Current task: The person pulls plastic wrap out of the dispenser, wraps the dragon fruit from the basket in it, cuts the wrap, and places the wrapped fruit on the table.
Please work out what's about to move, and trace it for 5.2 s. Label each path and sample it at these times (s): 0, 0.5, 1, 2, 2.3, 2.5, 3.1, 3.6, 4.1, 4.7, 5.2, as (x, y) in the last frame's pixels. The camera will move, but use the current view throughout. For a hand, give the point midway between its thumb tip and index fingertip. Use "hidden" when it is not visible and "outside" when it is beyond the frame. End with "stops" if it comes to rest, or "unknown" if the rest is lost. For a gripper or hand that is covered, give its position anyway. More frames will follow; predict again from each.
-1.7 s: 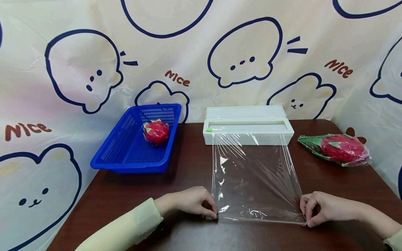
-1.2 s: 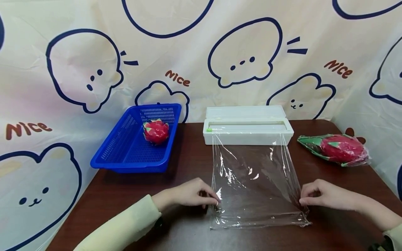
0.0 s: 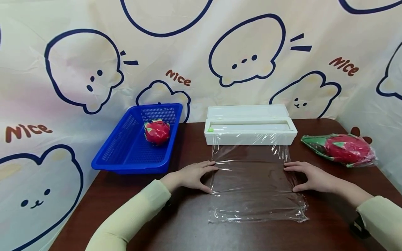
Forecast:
left hand: (211, 180) (206, 168) (177, 132) (156, 121) (157, 125) (158, 127) (155, 130) (155, 131) (156, 133) stops

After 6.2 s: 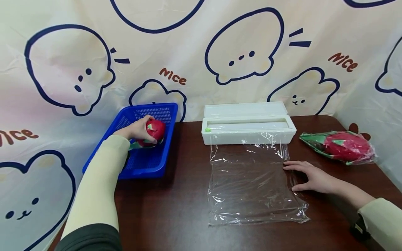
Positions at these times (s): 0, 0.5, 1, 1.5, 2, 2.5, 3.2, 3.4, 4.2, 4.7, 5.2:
red dragon fruit with green tips: (149, 133) (142, 118) (154, 116) (196, 128) (226, 141) (247, 157) (260, 162) (260, 163) (260, 169) (259, 168) (256, 169)
left hand: (152, 130) (143, 114) (156, 115) (198, 126) (226, 141) (248, 155) (262, 162) (263, 163) (264, 171) (258, 166) (222, 186)
right hand: (282, 179) (282, 179) (283, 179) (283, 179) (282, 180) (283, 179) (282, 179) (282, 179) (283, 179) (289, 172) (298, 209)

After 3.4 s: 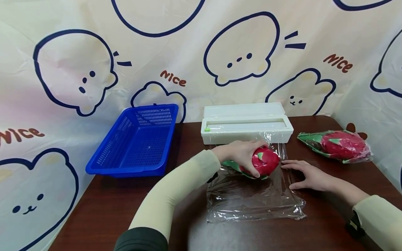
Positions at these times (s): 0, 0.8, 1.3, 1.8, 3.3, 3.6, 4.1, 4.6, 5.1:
clear plastic wrap sheet: (251, 181) (251, 181) (251, 181) (251, 181) (252, 181) (252, 177) (253, 169) (253, 164) (252, 161)
left hand: (260, 161) (261, 169) (255, 164) (221, 183) (207, 213) (206, 202) (206, 178) (217, 151) (235, 142)
right hand: (280, 177) (280, 177) (287, 170) (295, 206) (299, 210) (301, 202) (299, 179) (286, 158) (268, 150)

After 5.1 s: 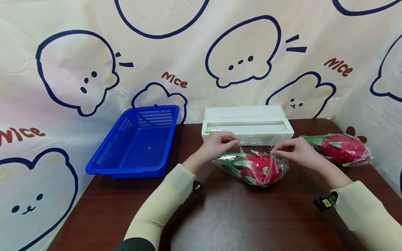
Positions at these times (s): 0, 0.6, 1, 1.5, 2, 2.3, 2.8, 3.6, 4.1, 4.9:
left hand: (236, 143) (246, 149) (249, 157) (249, 154) (252, 162) (250, 164) (250, 157) (251, 155) (251, 165) (250, 154)
right hand: (269, 152) (261, 154) (261, 153) (261, 153) (266, 157) (264, 158) (264, 161) (265, 165) (264, 162) (262, 155)

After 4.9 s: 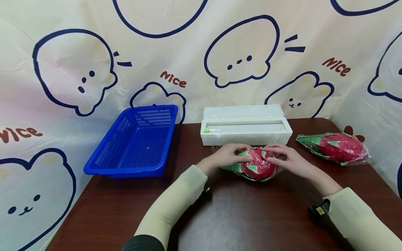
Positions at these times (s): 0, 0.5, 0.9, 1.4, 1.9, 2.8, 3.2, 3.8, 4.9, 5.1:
red dragon fruit with green tips: (253, 164) (253, 160) (253, 159) (254, 156) (254, 155) (253, 151) stops
clear plastic wrap sheet: (253, 161) (253, 158) (253, 157) (254, 155) (255, 153) (253, 150) stops
left hand: (249, 154) (247, 149) (242, 143) (250, 155) (249, 155) (249, 148) (249, 146) (252, 149) stops
right hand: (261, 154) (260, 147) (260, 144) (260, 142) (270, 138) (256, 148) (255, 146) (256, 146) (282, 161) (278, 154)

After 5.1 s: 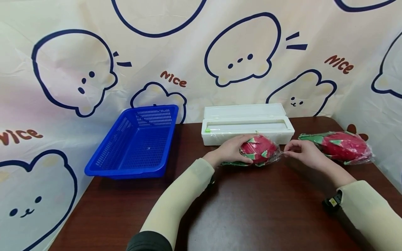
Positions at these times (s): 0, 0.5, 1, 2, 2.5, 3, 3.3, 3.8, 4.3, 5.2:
left hand: (252, 149) (252, 149) (252, 148) (252, 148) (250, 146) (221, 157) (215, 164) (216, 160) (222, 159) (221, 158)
right hand: (280, 154) (273, 146) (271, 146) (255, 146) stops

